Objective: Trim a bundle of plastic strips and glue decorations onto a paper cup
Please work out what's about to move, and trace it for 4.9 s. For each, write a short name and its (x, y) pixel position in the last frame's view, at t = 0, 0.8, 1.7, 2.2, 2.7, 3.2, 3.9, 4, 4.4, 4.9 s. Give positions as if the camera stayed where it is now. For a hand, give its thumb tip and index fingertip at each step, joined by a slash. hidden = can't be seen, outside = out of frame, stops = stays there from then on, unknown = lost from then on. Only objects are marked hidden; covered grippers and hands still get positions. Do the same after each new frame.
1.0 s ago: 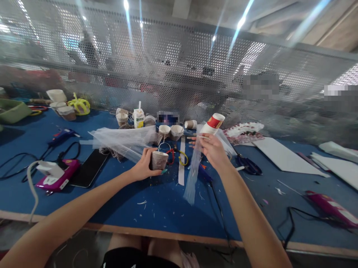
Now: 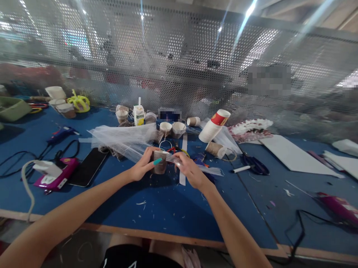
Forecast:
translucent white mesh strip: (201, 168) (197, 164) (197, 163) (197, 163) (196, 160) (196, 161) stops
right hand: (176, 160)/(173, 161) (169, 156)/(170, 161) (168, 156)/(170, 160) stops

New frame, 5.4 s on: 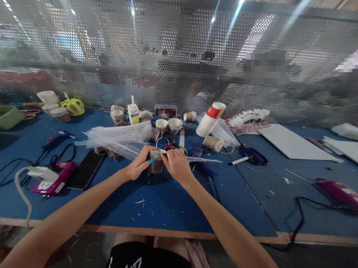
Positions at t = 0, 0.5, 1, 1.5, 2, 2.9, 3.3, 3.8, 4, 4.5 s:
left hand: (151, 159)/(157, 149) (150, 160)/(157, 149) (149, 153)/(157, 150) (151, 155)/(158, 149) (153, 156)/(157, 145) (153, 156)/(157, 146) (150, 153)/(157, 149) (159, 162)/(155, 150) (159, 162)/(156, 149) (155, 157)/(157, 153)

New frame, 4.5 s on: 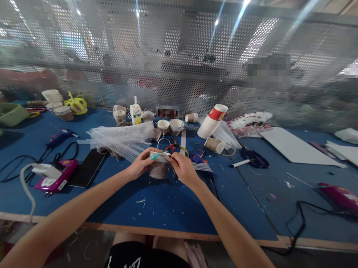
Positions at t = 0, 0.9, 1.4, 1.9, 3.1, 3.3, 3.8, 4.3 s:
translucent white mesh strip: (196, 166) (196, 163) (196, 165) (196, 162) (197, 162) (196, 162) (194, 160) (194, 159)
left hand: (157, 157)/(159, 153) (150, 153)/(157, 162) (157, 158)/(158, 164) (148, 149)/(154, 155) (146, 144)/(142, 156) (149, 149)/(150, 143) (155, 160)/(158, 161) (153, 161)/(157, 161)

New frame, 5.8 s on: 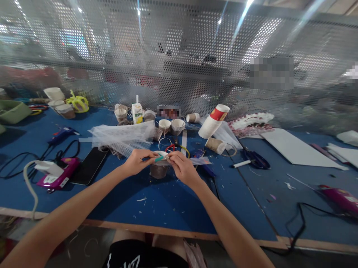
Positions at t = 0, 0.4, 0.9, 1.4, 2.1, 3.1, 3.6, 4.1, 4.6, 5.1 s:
twine-wrapped paper cup: (159, 166) (159, 166) (160, 165) (159, 166) (160, 165) (165, 160) (165, 162) (162, 165) stops
left hand: (156, 159)/(155, 162) (157, 159)/(155, 164) (161, 169)/(152, 166) (158, 168)/(159, 163) (149, 145)/(146, 150) (150, 148)/(149, 147) (148, 146)/(148, 133) (159, 161)/(163, 161) (159, 163)/(160, 162) (158, 159)/(160, 162)

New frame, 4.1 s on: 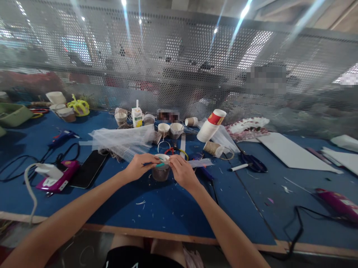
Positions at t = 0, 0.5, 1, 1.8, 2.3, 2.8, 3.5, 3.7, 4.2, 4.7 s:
translucent white mesh strip: (194, 164) (191, 164) (191, 163) (191, 164) (170, 163) (171, 164) (172, 166) (171, 167) (169, 163) (169, 163)
left hand: (158, 164)/(161, 164) (158, 166)/(158, 165) (156, 162)/(159, 165) (158, 171)/(155, 165) (159, 168)/(156, 165) (159, 169)/(155, 166) (160, 171)/(156, 167) (164, 177)/(162, 156) (159, 170)/(156, 146) (157, 171)/(159, 149)
right hand: (170, 162)/(167, 166) (170, 162)/(168, 166) (169, 162)/(167, 166) (169, 160)/(169, 165) (173, 159)/(171, 160) (174, 158)/(177, 164) (174, 162)/(179, 169) (173, 162)/(177, 167) (172, 164)/(177, 171) (173, 163)/(177, 171)

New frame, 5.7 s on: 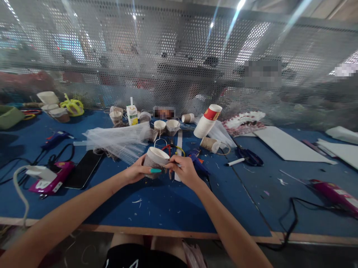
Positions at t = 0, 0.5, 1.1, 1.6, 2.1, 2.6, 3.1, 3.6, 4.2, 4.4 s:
translucent white mesh strip: (162, 162) (163, 163) (162, 162) (162, 157) (162, 156) (162, 159) (159, 160) (157, 164) stops
left hand: (154, 170)/(159, 156) (149, 168)/(159, 159) (153, 172)/(158, 156) (154, 168)/(159, 158) (147, 163)/(158, 157) (146, 166)/(159, 161) (148, 162)/(156, 146) (151, 159)/(153, 150) (150, 157)/(147, 153) (149, 155)/(146, 152)
right hand: (166, 164)/(169, 170) (165, 163)/(173, 169) (166, 162)/(172, 169) (166, 160)/(171, 167) (169, 160)/(171, 167) (168, 162)/(173, 169) (164, 162)/(172, 168) (160, 164)/(169, 170) stops

